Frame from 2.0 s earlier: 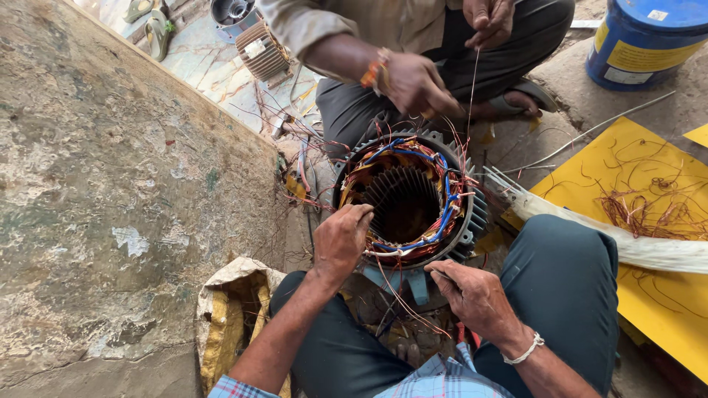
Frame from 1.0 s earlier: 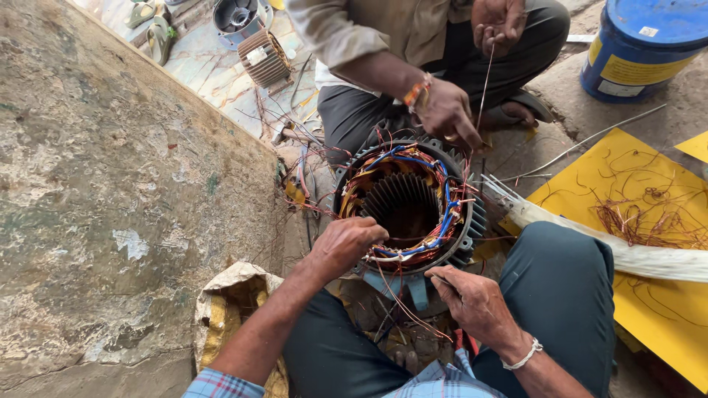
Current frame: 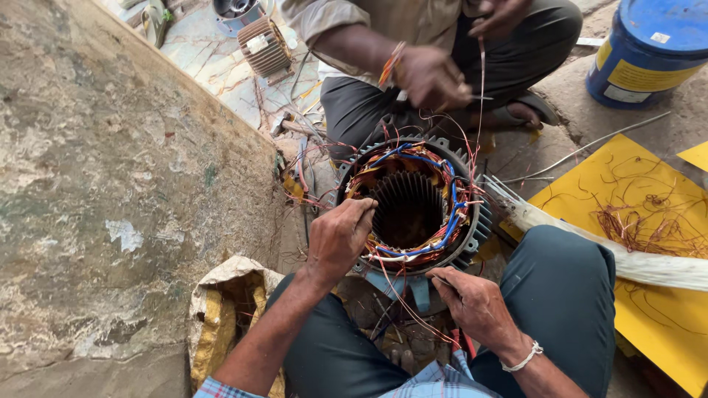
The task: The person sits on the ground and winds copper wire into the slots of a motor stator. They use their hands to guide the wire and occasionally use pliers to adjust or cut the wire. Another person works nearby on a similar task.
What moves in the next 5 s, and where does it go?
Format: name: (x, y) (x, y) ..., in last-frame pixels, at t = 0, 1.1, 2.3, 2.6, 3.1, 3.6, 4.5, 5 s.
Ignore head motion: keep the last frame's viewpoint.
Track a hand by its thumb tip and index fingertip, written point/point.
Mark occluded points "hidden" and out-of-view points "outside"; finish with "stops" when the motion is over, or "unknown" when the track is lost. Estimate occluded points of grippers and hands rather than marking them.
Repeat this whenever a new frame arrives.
flat metal scraper blade: (447, 286) (442, 282) (439, 276) (442, 277) (448, 278) (450, 280) (461, 285) (451, 283)
left hand: (372, 212)/(372, 203) (347, 183)/(346, 170) (354, 215)/(353, 195) (359, 239)/(358, 222) (372, 224)/(364, 221) (366, 238)/(357, 237) (345, 229)/(347, 234) (336, 238)/(332, 237)
right hand: (434, 285)/(433, 271) (429, 280)/(425, 268) (428, 278)/(425, 267) (432, 278)/(429, 265) (438, 278)/(436, 266) (438, 281)/(436, 269) (451, 284)/(448, 274) (441, 283)/(439, 273)

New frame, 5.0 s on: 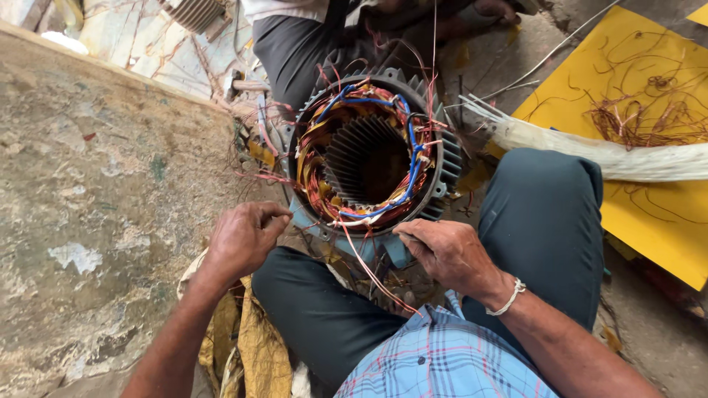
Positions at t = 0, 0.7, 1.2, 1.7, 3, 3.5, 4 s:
flat metal scraper blade: (413, 240) (419, 248) (419, 251) (428, 250) (429, 244) (428, 246) hidden
left hand: (285, 216)/(283, 213) (259, 230)/(264, 214) (282, 245)/(291, 239) (315, 208)/(319, 201) (333, 178)/(332, 190) (338, 179)/(331, 180) (304, 201)/(298, 200)
right hand: (401, 243)/(398, 232) (405, 249)/(402, 237) (407, 252)/(404, 240) (415, 253)/(412, 241) (417, 247)/(414, 235) (417, 249)/(413, 238) (400, 244)/(397, 231)

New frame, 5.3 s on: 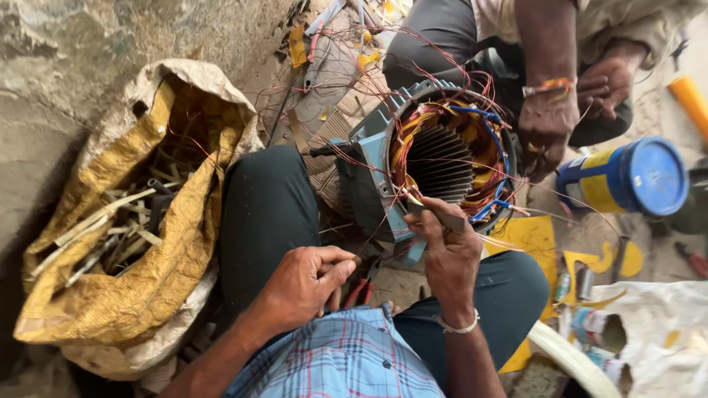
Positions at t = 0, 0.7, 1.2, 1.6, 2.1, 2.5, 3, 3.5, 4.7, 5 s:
flat metal scraper blade: (438, 214) (368, 238) (378, 225) (405, 213) (436, 200) (458, 191) (417, 176) (389, 177) (344, 228) (438, 173)
copper lead wire: (368, 240) (348, 224) (353, 223) (354, 221) (346, 221) (346, 227) (350, 182) (344, 202) (350, 205) (354, 209)
left hand: (351, 265)/(356, 263) (324, 241)/(331, 247) (326, 246)/(329, 253) (326, 245)/(328, 249) (330, 238)/(327, 239) (305, 261)/(320, 243) (325, 211)/(332, 201) (316, 230)/(327, 226) (310, 235)/(320, 222) (319, 232)/(332, 207)
right hand: (428, 215)/(425, 197) (358, 221)/(356, 212) (364, 221)/(360, 216) (374, 195)/(372, 195) (374, 203)/(366, 195) (443, 195)/(439, 183) (405, 178)/(406, 166) (375, 166)/(374, 157) (344, 213)/(335, 202) (423, 174)/(421, 162)

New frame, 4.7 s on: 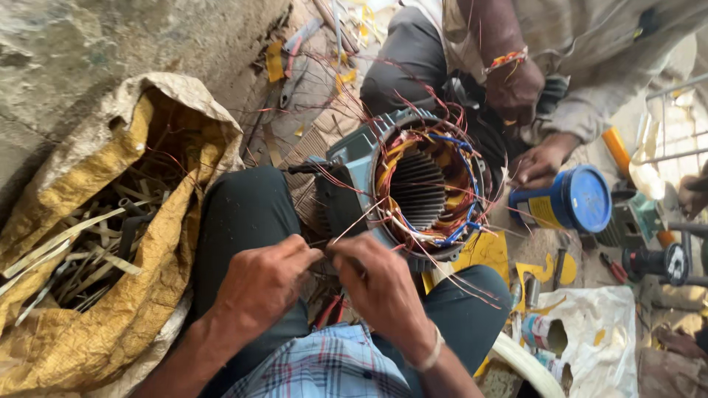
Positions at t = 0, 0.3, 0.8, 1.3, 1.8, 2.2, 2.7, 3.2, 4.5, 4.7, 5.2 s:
flat metal scraper blade: (352, 261) (432, 205) (433, 204) (420, 206) (420, 238) (412, 227) (403, 215) hidden (366, 256) (385, 249) (427, 221)
copper lead wire: (345, 232) (352, 237) (374, 223) (393, 252) (359, 246) (363, 227) (365, 229) (349, 232) (356, 232) (365, 229) (363, 222)
left hand: (310, 264)/(320, 251) (322, 263)/(335, 238) (343, 239)/(362, 223) (383, 275)/(395, 271) (360, 288)/(375, 272) (353, 278)/(357, 236) (355, 275)/(359, 238) (306, 236)/(320, 233) (324, 236)/(355, 272) (342, 232)/(372, 267) (349, 230)/(378, 266)
right hand: (351, 245)/(343, 235) (419, 206)/(416, 194) (420, 205)/(417, 193) (410, 205)/(410, 195) (397, 233)/(391, 223) (379, 250)/(372, 241) (389, 226)/(387, 216) (370, 219)/(364, 199) (356, 255)/(350, 239) (376, 247)/(371, 232) (412, 213)/(412, 201)

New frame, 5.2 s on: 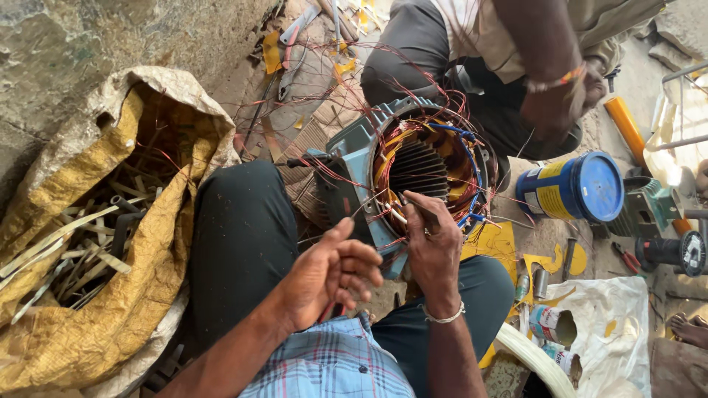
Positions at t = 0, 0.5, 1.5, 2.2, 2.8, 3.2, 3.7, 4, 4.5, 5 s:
flat metal scraper blade: (423, 214) (424, 205) (415, 195) (346, 270) (351, 250) (411, 203) (388, 202) (399, 201) (416, 200) (431, 199)
copper lead wire: (355, 217) (355, 229) (354, 232) (343, 235) (348, 219) (354, 238) (346, 227) (321, 229) (320, 232) (351, 224)
left hand: (341, 225)/(371, 262) (362, 251)/(355, 262) (356, 275)/(340, 267) (335, 280)/(325, 266) (327, 260)/(326, 263) (331, 261)/(345, 265) (312, 252)/(329, 259) (306, 254)/(309, 255) (309, 247)/(307, 234) (328, 256)/(339, 245)
right hand: (408, 206)/(407, 194) (409, 201)/(408, 187) (406, 195)/(405, 186) (346, 255)/(341, 240) (349, 264)/(341, 248) (399, 204)/(398, 190) (373, 206)/(373, 188) (367, 227)/(365, 211) (366, 219)/(373, 212) (421, 201)/(417, 188)

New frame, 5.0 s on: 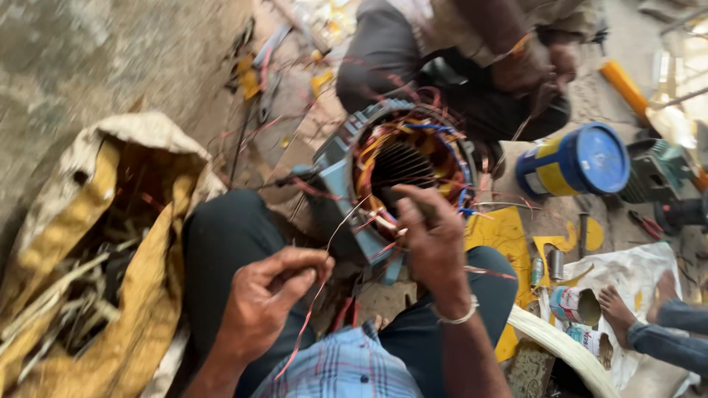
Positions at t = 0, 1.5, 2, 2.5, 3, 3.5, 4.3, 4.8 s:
flat metal scraper blade: (409, 203) (371, 242) (358, 288) (398, 244) (381, 226) (388, 216) (409, 209) (381, 290)
copper lead wire: (331, 241) (338, 261) (336, 252) (333, 242) (321, 241) (326, 246) (391, 312) (358, 273)
left hand: (312, 276)/(322, 263) (347, 302)/(352, 288) (323, 281)/(334, 272) (284, 251)/(302, 252) (266, 264)/(280, 260) (281, 261)/(299, 257) (362, 313)/(374, 307) (370, 334)/(368, 329)
right hand: (399, 207)/(394, 195) (362, 246)/(354, 236) (345, 273)/(334, 259) (380, 250)/(371, 232) (368, 229)/(362, 212) (372, 215)/(369, 202) (409, 222)/(402, 210) (375, 287)/(365, 280)

